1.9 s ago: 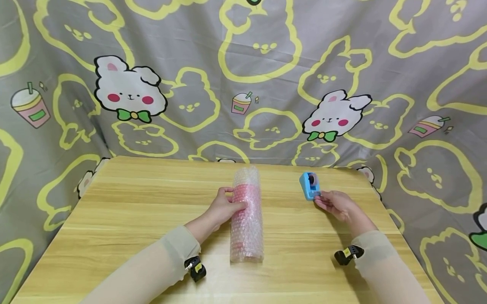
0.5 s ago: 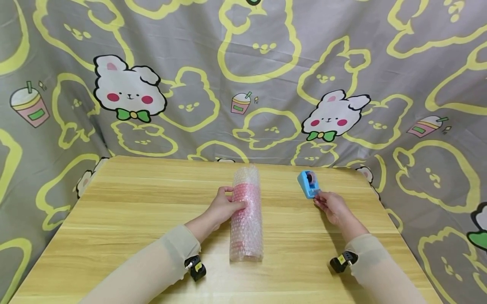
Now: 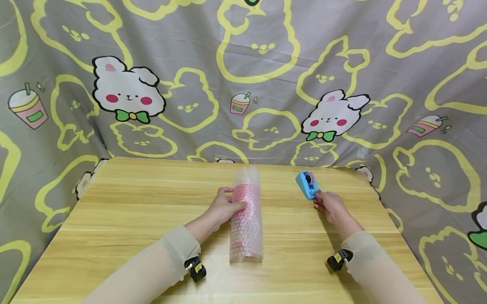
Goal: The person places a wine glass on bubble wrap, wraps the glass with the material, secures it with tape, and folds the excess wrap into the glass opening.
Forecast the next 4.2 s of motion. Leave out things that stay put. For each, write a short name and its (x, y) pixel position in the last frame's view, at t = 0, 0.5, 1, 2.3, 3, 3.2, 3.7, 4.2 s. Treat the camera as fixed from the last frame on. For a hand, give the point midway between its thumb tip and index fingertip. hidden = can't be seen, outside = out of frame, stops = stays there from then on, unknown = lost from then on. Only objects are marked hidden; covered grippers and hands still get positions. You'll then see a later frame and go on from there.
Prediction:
piece of clear tape: hidden hidden hidden hidden (295, 184) (290, 182) (274, 184) (259, 185)
right hand: (318, 197) (319, 198) (320, 196) (309, 195) (296, 186) (291, 184) (277, 185) (260, 186)

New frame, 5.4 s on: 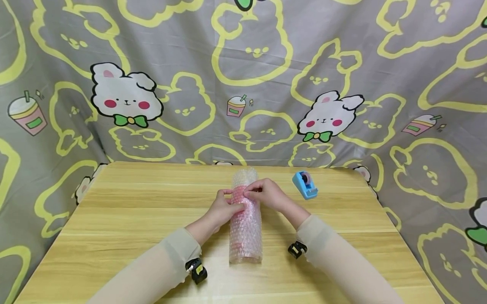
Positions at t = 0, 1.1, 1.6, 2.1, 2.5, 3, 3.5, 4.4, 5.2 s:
right hand: (245, 195) (250, 195) (252, 197) (256, 195) (254, 195) (253, 194) (251, 194) (250, 191) (254, 196)

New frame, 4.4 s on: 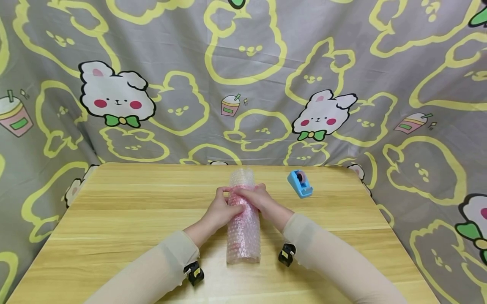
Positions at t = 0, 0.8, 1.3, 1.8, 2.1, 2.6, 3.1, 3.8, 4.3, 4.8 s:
bubble-wrapped red glass: (243, 217) (243, 216) (243, 217) (243, 217) (242, 216) (241, 216) (240, 216) (239, 210) (241, 202) (243, 193)
left hand: (237, 200) (237, 199) (237, 199) (236, 197) (233, 195) (234, 197) (234, 202) (232, 196) (234, 186) (235, 182)
right hand: (245, 191) (249, 195) (252, 196) (252, 196) (250, 195) (251, 195) (249, 200) (249, 193) (253, 184) (254, 180)

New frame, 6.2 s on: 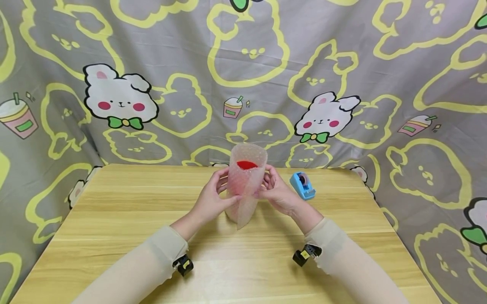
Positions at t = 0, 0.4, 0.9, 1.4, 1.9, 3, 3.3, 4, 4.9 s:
left hand: (236, 184) (235, 183) (237, 179) (237, 178) stops
right hand: (257, 182) (255, 181) (253, 182) (252, 176) (252, 175) (251, 172) (250, 172) (251, 170) (245, 178)

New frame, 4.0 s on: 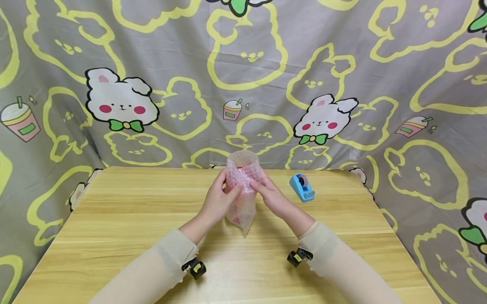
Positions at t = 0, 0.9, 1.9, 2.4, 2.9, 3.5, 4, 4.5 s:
left hand: (238, 176) (237, 176) (235, 175) (235, 177) (236, 181) (239, 184) (240, 186) (239, 190)
right hand: (250, 171) (244, 179) (244, 185) stops

